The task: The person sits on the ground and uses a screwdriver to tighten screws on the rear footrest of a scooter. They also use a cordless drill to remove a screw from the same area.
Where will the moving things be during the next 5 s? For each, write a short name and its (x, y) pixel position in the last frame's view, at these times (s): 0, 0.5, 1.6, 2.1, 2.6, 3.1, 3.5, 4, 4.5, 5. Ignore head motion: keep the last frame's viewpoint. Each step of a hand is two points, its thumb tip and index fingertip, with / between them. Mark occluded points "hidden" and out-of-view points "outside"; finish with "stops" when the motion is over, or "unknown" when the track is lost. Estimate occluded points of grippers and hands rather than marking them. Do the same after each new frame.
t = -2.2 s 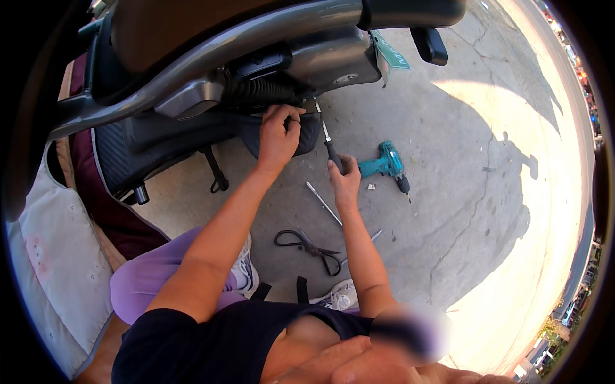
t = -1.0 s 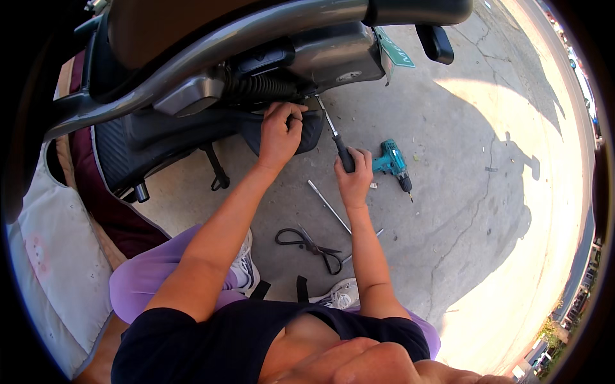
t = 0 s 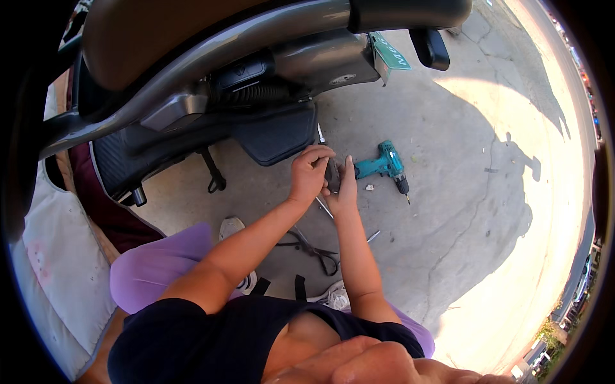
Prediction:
left hand: (329, 160)/(334, 155) (329, 170)/(332, 168) (334, 154)/(341, 156) (332, 154)/(340, 155) (329, 148)/(340, 151) (329, 150)/(340, 150) (330, 147)/(341, 148) (318, 148)/(330, 142) (298, 153)/(304, 154) (298, 153)/(302, 155)
right hand: (344, 159)/(332, 163) (346, 174)/(332, 169) (343, 177)/(334, 174) (346, 177)/(326, 175) (343, 166)/(327, 172) (327, 170)/(340, 167) (327, 167)/(342, 157) (329, 172)/(341, 168) (323, 166)/(335, 164) (324, 165)/(337, 161)

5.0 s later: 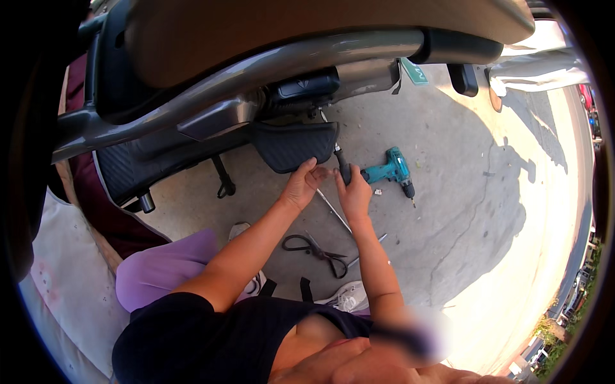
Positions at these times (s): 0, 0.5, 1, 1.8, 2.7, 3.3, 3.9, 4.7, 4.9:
black-handled screwdriver: (339, 156) (337, 157) (338, 159) (332, 166) (333, 161) (328, 162) (329, 164) (332, 154) (322, 149)
left hand: (312, 160)/(316, 161) (311, 159)/(312, 162) (308, 157)/(315, 156) (338, 164)/(343, 164) (335, 162)/(338, 162) (331, 159)/(338, 157) (375, 257)/(418, 242) (339, 296)/(382, 264) (255, 261)/(265, 241)
right hand: (337, 171)/(348, 167) (335, 172)/(345, 169) (350, 161)/(333, 175) (351, 178)/(334, 175) (346, 178)/(340, 175) (338, 171)/(328, 174) (326, 179)/(330, 173) (327, 173)/(332, 161) (323, 170)/(326, 160)

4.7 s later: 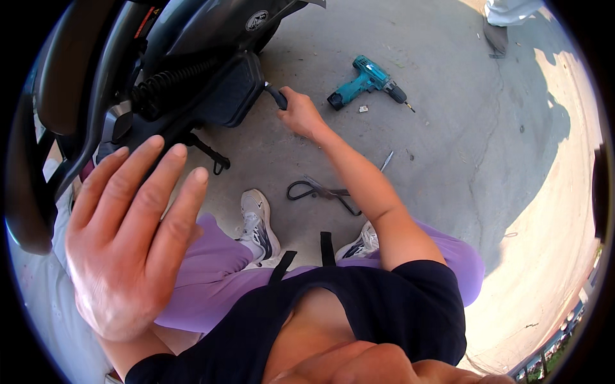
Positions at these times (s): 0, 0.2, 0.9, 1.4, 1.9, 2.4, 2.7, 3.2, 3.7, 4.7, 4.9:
black-handled screwdriver: (273, 92) (259, 93) (310, 134) (294, 145) (294, 160) (287, 169) (287, 168) (276, 163) (262, 154) (286, 138) (287, 137)
small metal screw: hidden hidden hidden hidden hidden (263, 132) (260, 131) (240, 134) (211, 131) (256, 116) (256, 115)
left hand: (189, 229)/(202, 180) (222, 222)/(229, 201) (283, 179)/(283, 182) (295, 157)/(300, 163) (286, 148)/(289, 149) (258, 127)/(265, 129) (255, 129)/(262, 129) (236, 132)/(242, 129) (208, 131)/(216, 125) (190, 92)/(213, 99) (190, 92)/(210, 99)
right hand: (276, 112)/(279, 98) (269, 111)/(270, 100) (316, 149)/(319, 148) (293, 162)/(301, 155) (289, 176)/(297, 164) (289, 182)/(294, 169) (289, 180)/(293, 169) (281, 174)/(288, 166) (280, 170)/(278, 157) (296, 154)/(298, 141) (298, 154)/(299, 141)

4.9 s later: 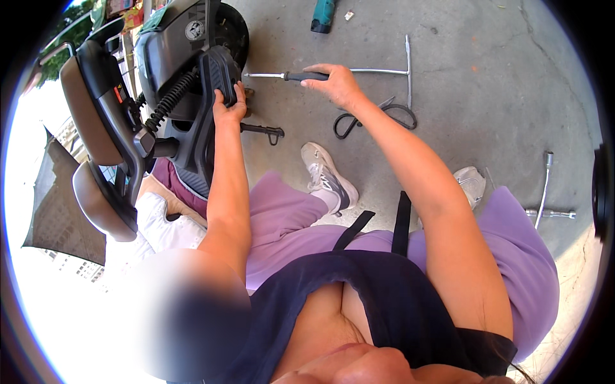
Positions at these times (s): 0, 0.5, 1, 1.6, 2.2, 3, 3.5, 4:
black-handled screwdriver: (288, 76) (288, 81) (291, 84) (283, 85) (276, 88) (276, 89) (278, 85) (287, 84)
left hand: (216, 88)/(237, 84) (220, 90)/(236, 85) (224, 90)/(238, 85) (223, 87)/(234, 83) (225, 90)/(236, 81) (229, 89)/(239, 80) (233, 86)/(242, 79) (235, 84)/(249, 73)
right hand: (304, 85)/(309, 74) (304, 90)/(308, 77) (306, 92)/(309, 79) (296, 93)/(301, 82) (290, 100)/(291, 85) (295, 103)/(290, 88) (293, 92)/(293, 82) (310, 97)/(314, 83)

